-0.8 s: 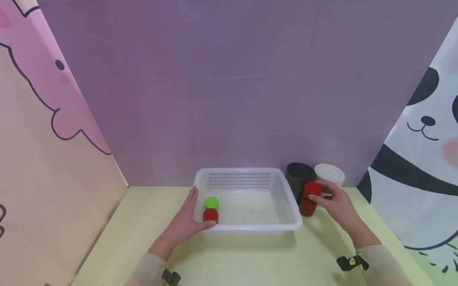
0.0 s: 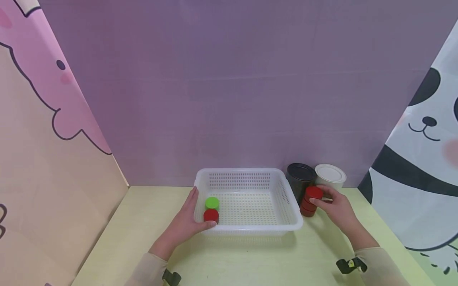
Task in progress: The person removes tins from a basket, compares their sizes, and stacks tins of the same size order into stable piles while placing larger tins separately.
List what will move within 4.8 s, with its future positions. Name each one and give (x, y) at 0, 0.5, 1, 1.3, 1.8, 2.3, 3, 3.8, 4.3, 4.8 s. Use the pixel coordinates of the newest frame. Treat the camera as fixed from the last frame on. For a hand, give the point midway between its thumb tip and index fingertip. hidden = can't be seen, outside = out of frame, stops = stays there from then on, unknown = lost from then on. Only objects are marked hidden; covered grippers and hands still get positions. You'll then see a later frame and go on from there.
right hand: (318, 191) (317, 191) (321, 188) (322, 186) (316, 182) (291, 182) (254, 183) (228, 190) (223, 195) (221, 200)

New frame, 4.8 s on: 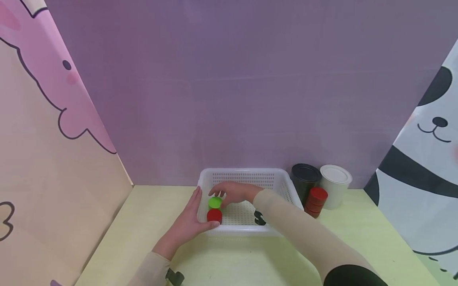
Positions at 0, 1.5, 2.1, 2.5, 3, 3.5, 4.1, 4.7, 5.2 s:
small green tin: (215, 203) (217, 194) (222, 189) (232, 185) (242, 188) (252, 185) (265, 184) (278, 182) (292, 182)
right hand: (224, 200) (225, 194) (229, 188) (237, 185) (247, 186) (257, 184) (269, 183) (283, 181) (297, 180)

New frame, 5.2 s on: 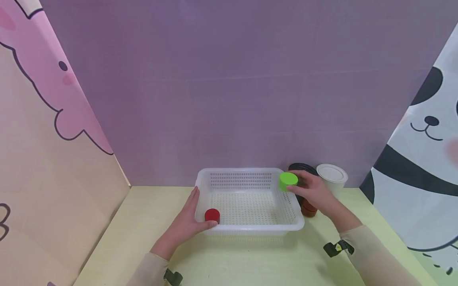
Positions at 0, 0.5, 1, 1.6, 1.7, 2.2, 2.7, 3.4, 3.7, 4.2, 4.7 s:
small green tin: (288, 181) (305, 180) (315, 183) (318, 186) stops
right hand: (293, 179) (311, 176) (320, 179) (322, 182) (321, 182) (323, 182) (325, 181) (316, 176) (294, 182) (264, 188) (243, 193)

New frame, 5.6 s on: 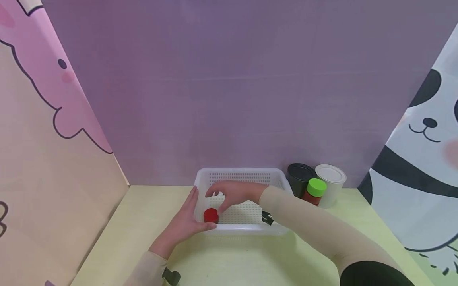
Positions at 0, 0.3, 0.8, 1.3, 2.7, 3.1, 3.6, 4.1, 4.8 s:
small red tin: (211, 216) (211, 216) (211, 216) (211, 215) (217, 196) (225, 191) (237, 190) (249, 184) (265, 179)
right hand: (222, 203) (218, 205) (218, 211) (218, 213) (224, 196) (231, 192) (242, 189) (254, 183) (272, 177)

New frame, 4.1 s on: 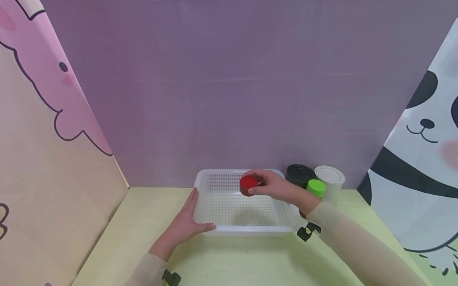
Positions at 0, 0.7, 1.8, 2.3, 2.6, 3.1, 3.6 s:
small red tin: (248, 185) (264, 180) (293, 177) (309, 175) (316, 176) (318, 178) (318, 180)
right hand: (254, 184) (271, 178) (298, 175) (314, 172) (321, 173) (324, 174) (323, 176)

